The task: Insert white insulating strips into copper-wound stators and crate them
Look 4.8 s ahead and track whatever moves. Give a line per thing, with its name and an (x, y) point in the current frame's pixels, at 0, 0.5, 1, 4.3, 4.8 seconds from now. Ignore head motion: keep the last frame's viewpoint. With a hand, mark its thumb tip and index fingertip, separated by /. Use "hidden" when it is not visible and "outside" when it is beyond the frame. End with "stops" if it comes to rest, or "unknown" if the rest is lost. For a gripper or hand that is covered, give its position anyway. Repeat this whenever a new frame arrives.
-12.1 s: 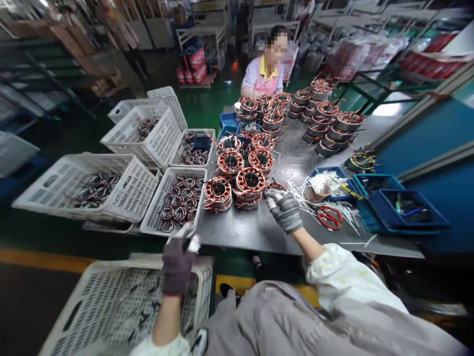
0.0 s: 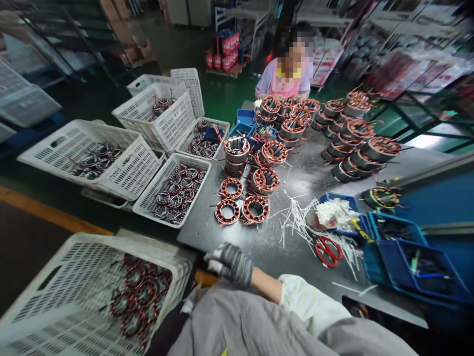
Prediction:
copper-wound stator: (232, 188) (232, 188) (228, 206) hidden hidden
copper-wound stator: (227, 212) (231, 213) (210, 263) stops
copper-wound stator: (256, 209) (257, 209) (264, 214) (102, 263) (101, 261)
right hand: (212, 265)/(205, 262) (244, 218)/(250, 211) (255, 227)/(258, 216) (118, 270)/(121, 261) (105, 307)/(111, 305)

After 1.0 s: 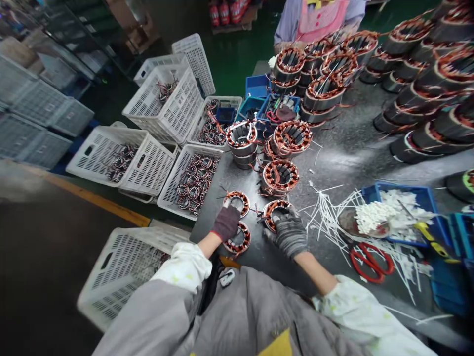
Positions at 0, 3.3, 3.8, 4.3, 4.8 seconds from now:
copper-wound stator: (277, 216) (141, 249) (139, 248) hidden hidden
copper-wound stator: hidden hidden hidden (262, 221) (276, 218)
right hand: (267, 229)/(272, 215) (155, 253)/(156, 245) (147, 284)/(151, 282) (206, 263)/(204, 261) (303, 247)/(301, 242)

